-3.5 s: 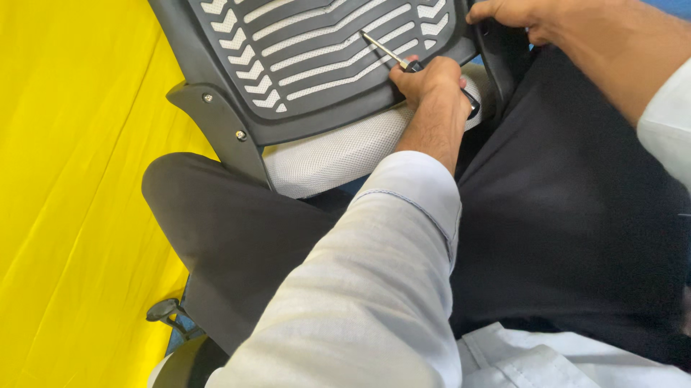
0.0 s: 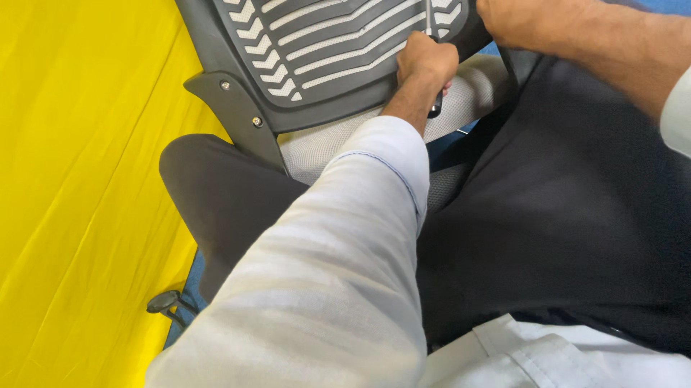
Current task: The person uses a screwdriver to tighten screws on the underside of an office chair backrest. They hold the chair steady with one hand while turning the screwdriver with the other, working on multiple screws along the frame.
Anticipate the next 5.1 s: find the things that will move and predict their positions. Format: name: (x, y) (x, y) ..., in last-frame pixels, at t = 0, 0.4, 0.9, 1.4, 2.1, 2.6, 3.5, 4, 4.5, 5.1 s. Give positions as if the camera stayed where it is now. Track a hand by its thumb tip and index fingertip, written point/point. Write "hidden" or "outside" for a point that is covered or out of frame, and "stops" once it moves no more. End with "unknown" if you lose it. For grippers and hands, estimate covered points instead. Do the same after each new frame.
black-handled screwdriver: (432, 48) (434, 46) (435, 47) (437, 32) outside outside outside outside outside outside
office chair with slatted backrest: (345, 45) (348, 43) (345, 37) (334, 19) (346, 22) (344, 29) (355, 33) (361, 39) (364, 36) (358, 42)
left hand: (439, 56)/(438, 57) (441, 61)/(431, 57) (440, 65)/(429, 60) (437, 11)/(451, 32) (457, 40)/(463, 57) (427, 66)/(448, 69) (438, 73)/(454, 79) (431, 73)/(458, 73) (432, 73)/(458, 73) (428, 76)/(453, 76)

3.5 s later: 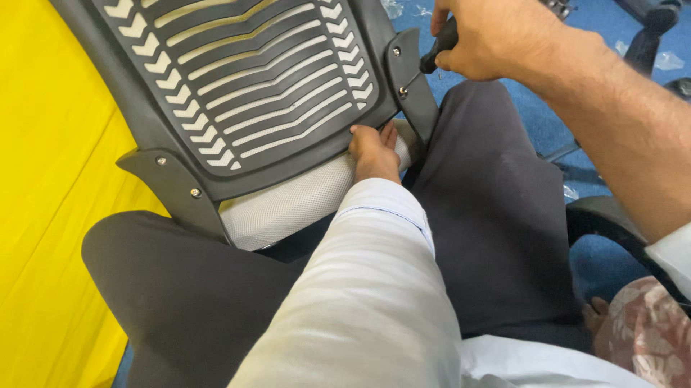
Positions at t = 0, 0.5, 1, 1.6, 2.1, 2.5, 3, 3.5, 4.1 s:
black-handled screwdriver: (432, 58) (424, 53) (425, 52) (425, 56) (411, 69) (433, 65) (435, 54) (436, 65) (430, 68)
right hand: (444, 63)/(445, 27) (438, 43)/(446, 17) (436, 39)/(456, 31) (437, 47)/(459, 37) (416, 67)/(424, 43) (439, 63)/(444, 39) (450, 52)/(438, 28) (443, 52)/(468, 41) (444, 71)/(432, 53)

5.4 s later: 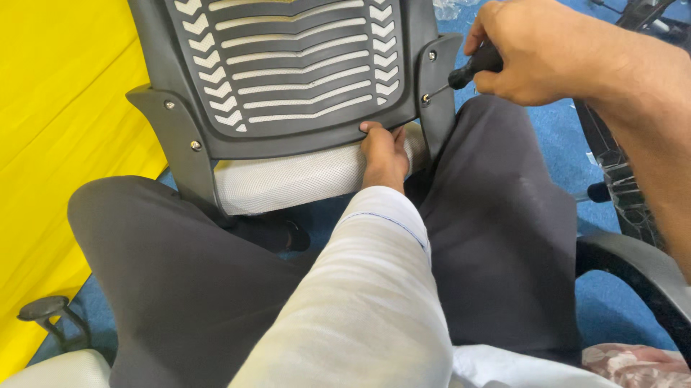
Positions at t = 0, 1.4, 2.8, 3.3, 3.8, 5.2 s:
right hand: (483, 84)/(478, 46) (492, 77)/(489, 32) (496, 70)/(506, 33) (487, 60)/(515, 60) (490, 65)/(503, 27) (493, 41)/(517, 55)

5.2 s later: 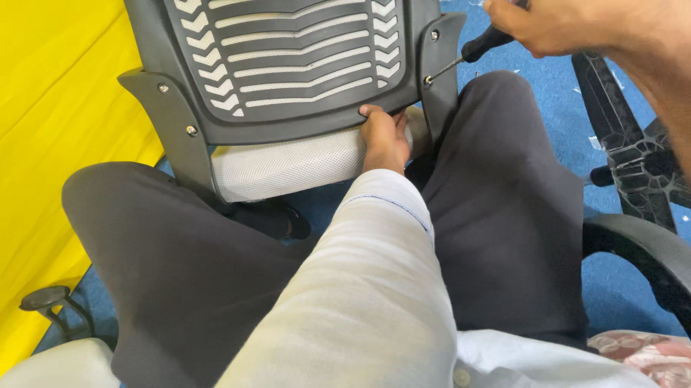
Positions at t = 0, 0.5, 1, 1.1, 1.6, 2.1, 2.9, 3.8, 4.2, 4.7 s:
black-handled screwdriver: (476, 48) (473, 56) (470, 56) (470, 54) (473, 47) (467, 53) (456, 52) (462, 59) (471, 56) (467, 51)
right hand: (497, 12)/(522, 28) (492, 34)/(515, 34) (487, 63)/(493, 17) (491, 61)/(492, 18) (489, 45)/(484, 18) (471, 56)/(482, 19) (464, 54)/(466, 16) (475, 51)/(481, 29) (490, 64)/(494, 10) (480, 40)/(485, 16)

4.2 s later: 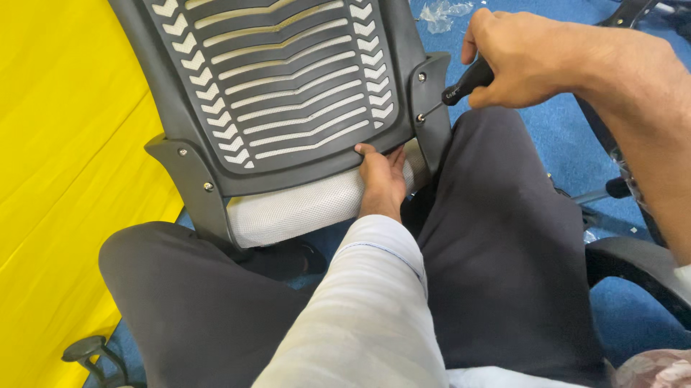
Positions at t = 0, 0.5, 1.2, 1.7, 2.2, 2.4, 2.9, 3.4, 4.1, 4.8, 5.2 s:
black-handled screwdriver: (457, 92) (452, 87) (453, 91) (462, 91) (457, 91) (460, 88) (452, 96) (459, 102) (458, 106) (451, 101) (455, 100)
right hand: (475, 98)/(474, 50) (463, 77)/(466, 55) (460, 83)/(469, 61) (486, 91)/(483, 56) (471, 75)/(485, 60) (482, 81)/(487, 44) (464, 92)/(471, 67) (474, 110)/(470, 78) (477, 118)/(473, 83) (461, 103)/(471, 70) (465, 93)/(488, 67)

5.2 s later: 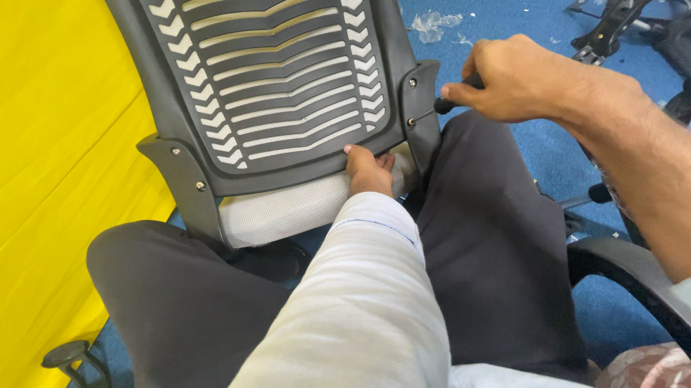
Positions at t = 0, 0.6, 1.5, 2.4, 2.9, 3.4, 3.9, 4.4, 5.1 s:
right hand: (454, 96)/(477, 72) (448, 96)/(470, 68) (457, 102)/(448, 75) (458, 93)/(453, 70) (470, 105)/(469, 69) (454, 102)/(469, 69) (453, 97)/(462, 78) (477, 116)/(467, 80) (456, 94)/(463, 77)

